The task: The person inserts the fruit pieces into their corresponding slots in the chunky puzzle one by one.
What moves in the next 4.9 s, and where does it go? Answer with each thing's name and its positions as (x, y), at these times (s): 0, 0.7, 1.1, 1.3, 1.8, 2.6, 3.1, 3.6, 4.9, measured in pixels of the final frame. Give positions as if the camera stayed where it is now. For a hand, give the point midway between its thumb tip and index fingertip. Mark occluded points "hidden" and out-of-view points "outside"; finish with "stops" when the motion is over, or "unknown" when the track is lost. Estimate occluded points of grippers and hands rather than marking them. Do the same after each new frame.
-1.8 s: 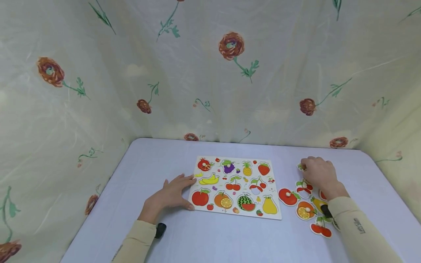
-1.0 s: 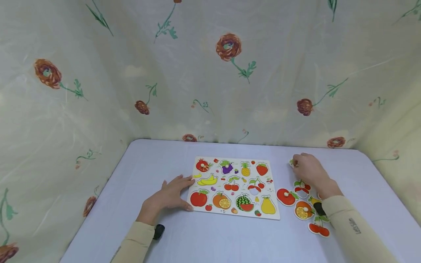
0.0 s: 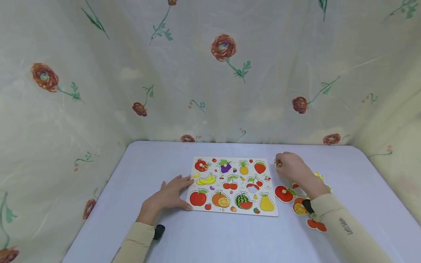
pineapple puzzle piece: (278, 164) (266, 165) (259, 167) (256, 167) (250, 167) (244, 168) stops
right hand: (280, 164) (269, 165) (263, 166) (260, 166) (255, 166) (249, 166) stops

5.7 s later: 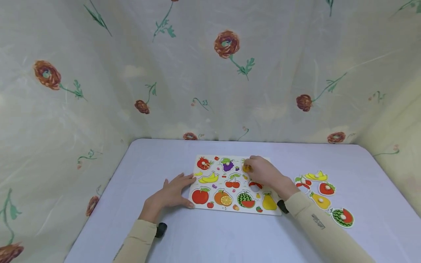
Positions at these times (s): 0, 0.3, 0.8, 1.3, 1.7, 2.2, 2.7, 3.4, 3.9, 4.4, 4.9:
right hand: (251, 167) (254, 168) (259, 167) (270, 166) (280, 168) (288, 169) (300, 173) (313, 181) (322, 184) stops

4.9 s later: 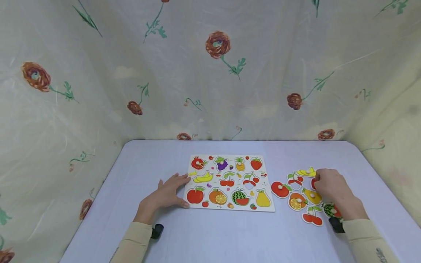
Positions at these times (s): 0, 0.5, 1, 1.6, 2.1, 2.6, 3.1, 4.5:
strawberry puzzle piece: (316, 183) (312, 180) (302, 178) (289, 177) (284, 174) (277, 172) (270, 171) (259, 166)
right hand: (316, 180) (311, 177) (301, 175) (289, 173) (283, 171) (278, 170) (271, 168) (262, 162)

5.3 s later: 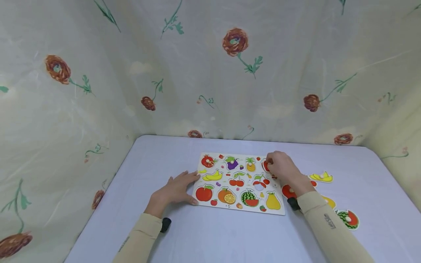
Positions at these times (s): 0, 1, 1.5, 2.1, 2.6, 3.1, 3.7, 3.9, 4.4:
right hand: (270, 162) (268, 162) (269, 163) (273, 164) (281, 165) (294, 165) (305, 166) (307, 168) (314, 173)

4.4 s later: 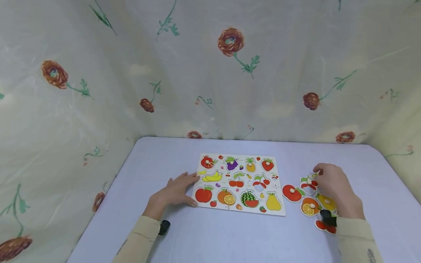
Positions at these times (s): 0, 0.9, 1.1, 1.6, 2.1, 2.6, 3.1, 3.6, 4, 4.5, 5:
banana puzzle piece: (315, 176) (320, 176) (318, 176) (318, 176) (319, 175) (311, 169) (289, 166) (270, 165) (253, 173) (238, 176) (227, 179)
right hand: (315, 173) (326, 174) (325, 174) (324, 174) (323, 173) (313, 167) (291, 164) (274, 163) (260, 169) (246, 171) (236, 174)

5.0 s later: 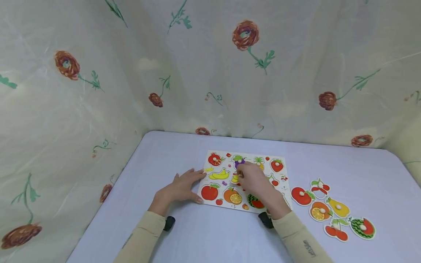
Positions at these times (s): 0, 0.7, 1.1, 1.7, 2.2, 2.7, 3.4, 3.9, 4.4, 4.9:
banana puzzle piece: (237, 178) (221, 176) (216, 175) (215, 175) (215, 175) (215, 175) (215, 175) (216, 175) (219, 174) (219, 174)
right hand: (243, 174) (231, 172) (225, 171) (223, 170) (223, 170) (222, 170) (223, 171) (225, 171) (234, 170) (240, 169)

